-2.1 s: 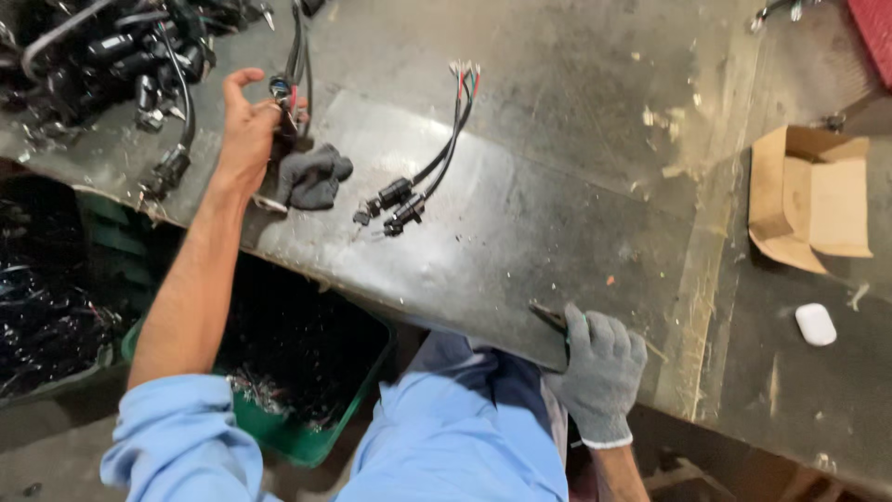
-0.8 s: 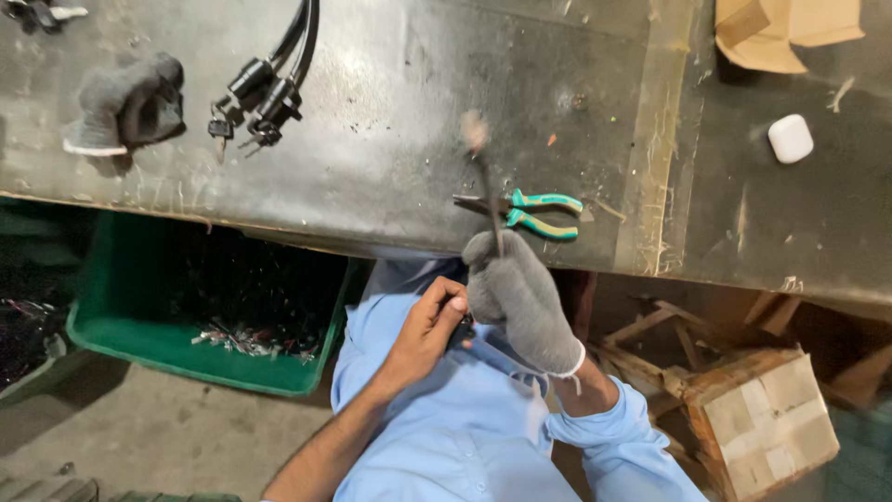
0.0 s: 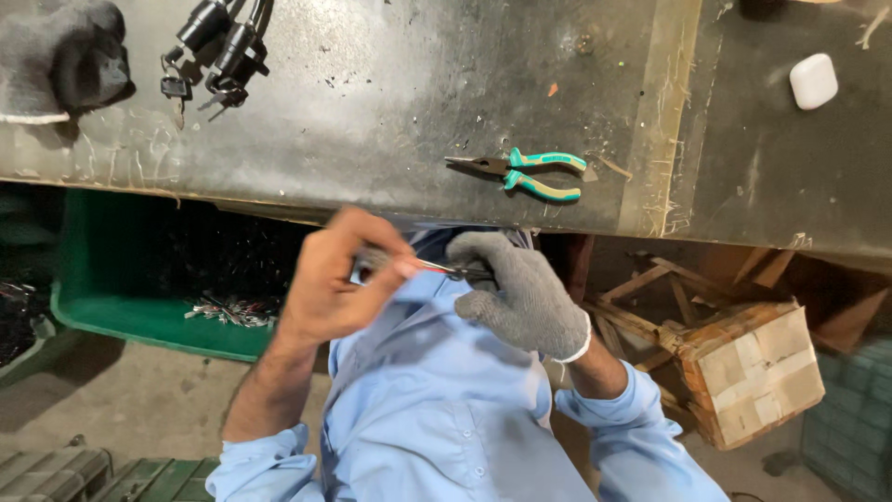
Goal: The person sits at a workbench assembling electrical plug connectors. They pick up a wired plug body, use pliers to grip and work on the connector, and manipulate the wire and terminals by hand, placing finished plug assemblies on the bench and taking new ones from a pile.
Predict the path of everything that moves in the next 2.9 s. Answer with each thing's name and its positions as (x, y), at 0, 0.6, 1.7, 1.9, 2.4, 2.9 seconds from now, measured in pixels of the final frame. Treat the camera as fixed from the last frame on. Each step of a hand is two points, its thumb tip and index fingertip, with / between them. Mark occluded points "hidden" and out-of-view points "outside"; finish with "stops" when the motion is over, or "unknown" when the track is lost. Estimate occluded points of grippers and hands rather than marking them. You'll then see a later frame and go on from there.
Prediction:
black plug body with wired cable: (457, 272) (438, 265) (447, 259) (466, 269) (456, 280) (469, 288)
left hand: (409, 265)/(392, 253) (424, 268)/(431, 249) (449, 278)/(438, 247) (457, 279)/(456, 260) (448, 293)/(445, 268) (457, 304)/(458, 279)
right hand: (466, 300)/(465, 256) (461, 246)/(455, 241) (475, 255)/(475, 246) (497, 254)/(496, 243) (484, 291)/(482, 271) (460, 309)/(475, 290)

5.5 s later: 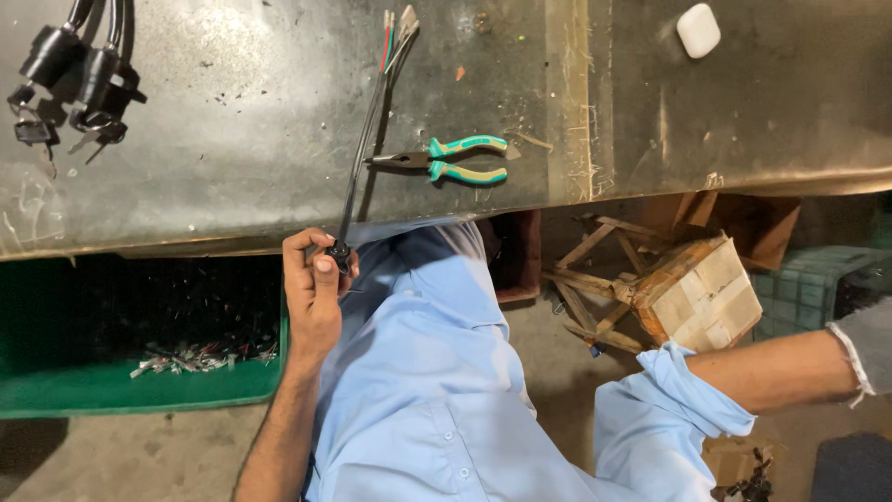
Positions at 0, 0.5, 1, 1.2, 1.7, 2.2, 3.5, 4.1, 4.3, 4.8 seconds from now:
black plug body with wired cable: (339, 252) (340, 252) (339, 253) (350, 249) (378, 264) (386, 277) (392, 285) (373, 270) (371, 271) (374, 264)
green and yellow needle-nose pliers: (436, 160) (436, 160) (436, 160) (436, 160) (474, 250) (444, 249) (425, 274) (424, 280) stops
left hand: (326, 258)/(328, 244) (324, 256)/(329, 241) (325, 254)/(328, 241) (339, 254)/(338, 239) (399, 281)/(368, 243) (391, 291)/(380, 263) (402, 300)/(385, 271) (392, 281)/(363, 257) (393, 278)/(361, 255) (394, 277)/(365, 250)

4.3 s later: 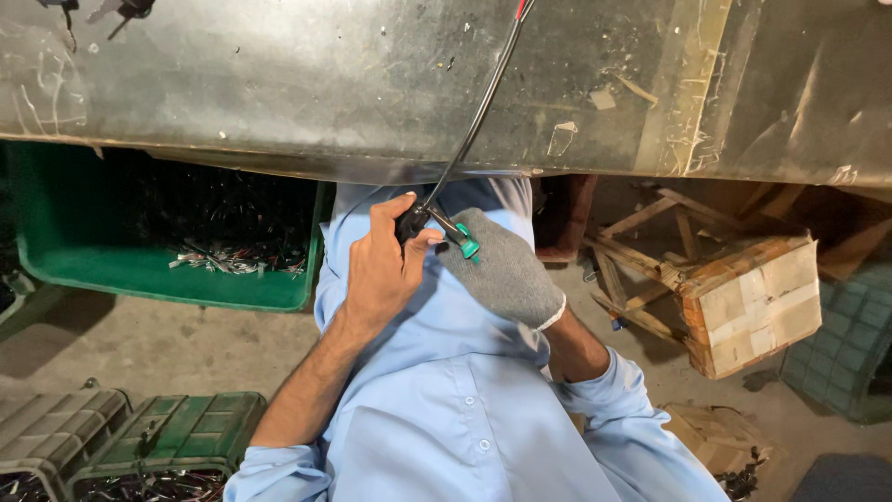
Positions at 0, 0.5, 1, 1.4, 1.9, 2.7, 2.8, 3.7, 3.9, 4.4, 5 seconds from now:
black plug body with wired cable: (414, 219) (419, 212) (416, 212) (417, 211) (415, 212) (409, 220) (413, 232) (426, 221) (425, 225) (420, 236) (426, 222)
left hand: (437, 231)/(405, 199) (439, 230)/(412, 195) (433, 228)/(406, 191) (425, 222)/(407, 193) (428, 228)/(405, 192) (427, 237)/(403, 199) (430, 252)/(409, 214) (445, 241)/(419, 204) (446, 239)/(421, 205) (426, 244)/(421, 225) (447, 242)/(419, 206)

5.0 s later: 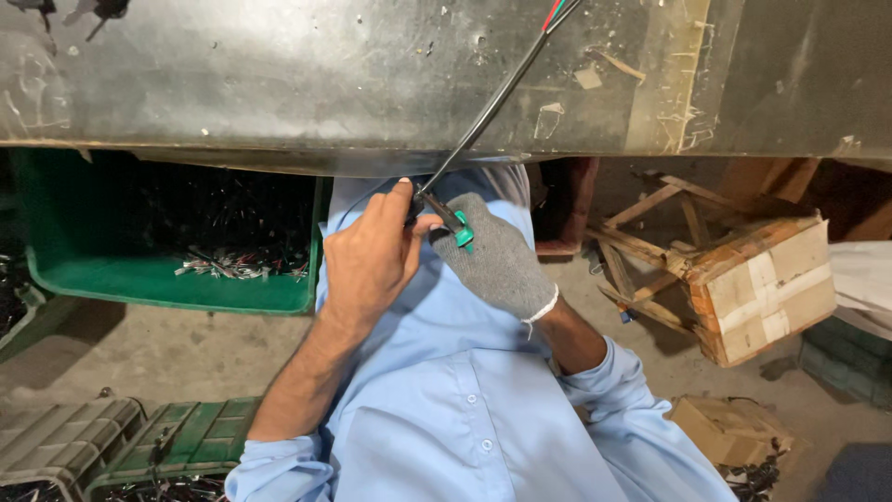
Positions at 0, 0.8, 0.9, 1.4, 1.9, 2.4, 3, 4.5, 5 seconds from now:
black plug body with wired cable: (415, 199) (416, 232) (417, 230) (420, 207) (419, 234) (426, 204) (420, 210) (412, 223) (414, 217)
left hand: (438, 219)/(407, 182) (432, 252)/(425, 218) (434, 252)/(423, 215) (441, 228)/(413, 190) (431, 246)/(429, 223) (447, 222)/(420, 185) (441, 225)/(414, 195) (421, 232)/(419, 213) (436, 226)/(408, 193)

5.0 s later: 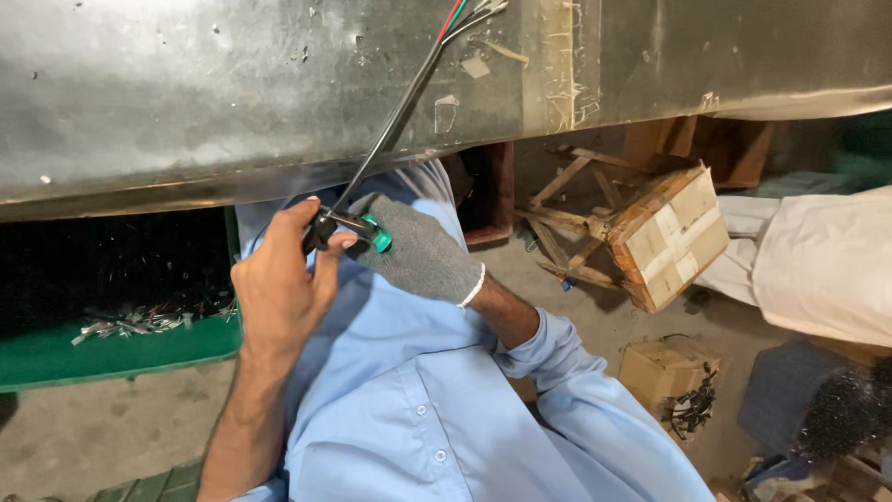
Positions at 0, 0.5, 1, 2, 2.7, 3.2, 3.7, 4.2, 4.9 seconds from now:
left hand: (348, 232)/(310, 202) (335, 243)/(329, 223) (348, 231)/(312, 202) (355, 234)/(314, 204) (342, 233)/(323, 211) (354, 243)/(333, 216) (351, 233)/(313, 198) (348, 237)/(323, 215) (347, 235)/(315, 211)
right hand: (352, 252)/(358, 217) (358, 253)/(361, 224) (355, 257)/(369, 224) (360, 254)/(372, 229) (357, 248)/(364, 218) (357, 245)/(369, 217) (358, 246)/(364, 208) (353, 242)/(361, 212) (360, 254)/(367, 224)

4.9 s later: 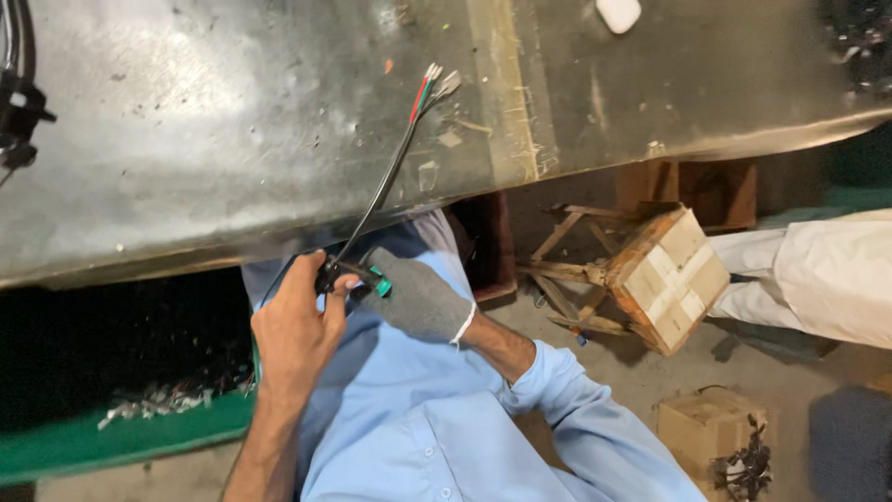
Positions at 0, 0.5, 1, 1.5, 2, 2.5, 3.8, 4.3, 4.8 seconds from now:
black plug body with wired cable: (329, 272) (327, 278) (331, 273) (325, 259) (326, 270) (321, 250) (326, 251) (329, 248) (329, 266)
green and yellow needle-nose pliers: (376, 280) (381, 284) (382, 272) (378, 267) (384, 265) (370, 263) stops
left hand: (350, 277)/(323, 259) (347, 283)/(325, 263) (336, 278)/(337, 265) (349, 261)/(318, 241) (348, 278)/(340, 259) (347, 258)/(317, 243) (349, 259)/(314, 237) (352, 259)/(319, 234) (353, 274)/(329, 252)
right hand: (364, 297)/(369, 271) (366, 302)/(372, 273) (362, 291)/(358, 260) (360, 284)/(367, 258) (360, 283)/(362, 257) (350, 278)/(360, 256) (359, 278)/(370, 256) (356, 279)/(366, 255) (361, 279)/(360, 249)

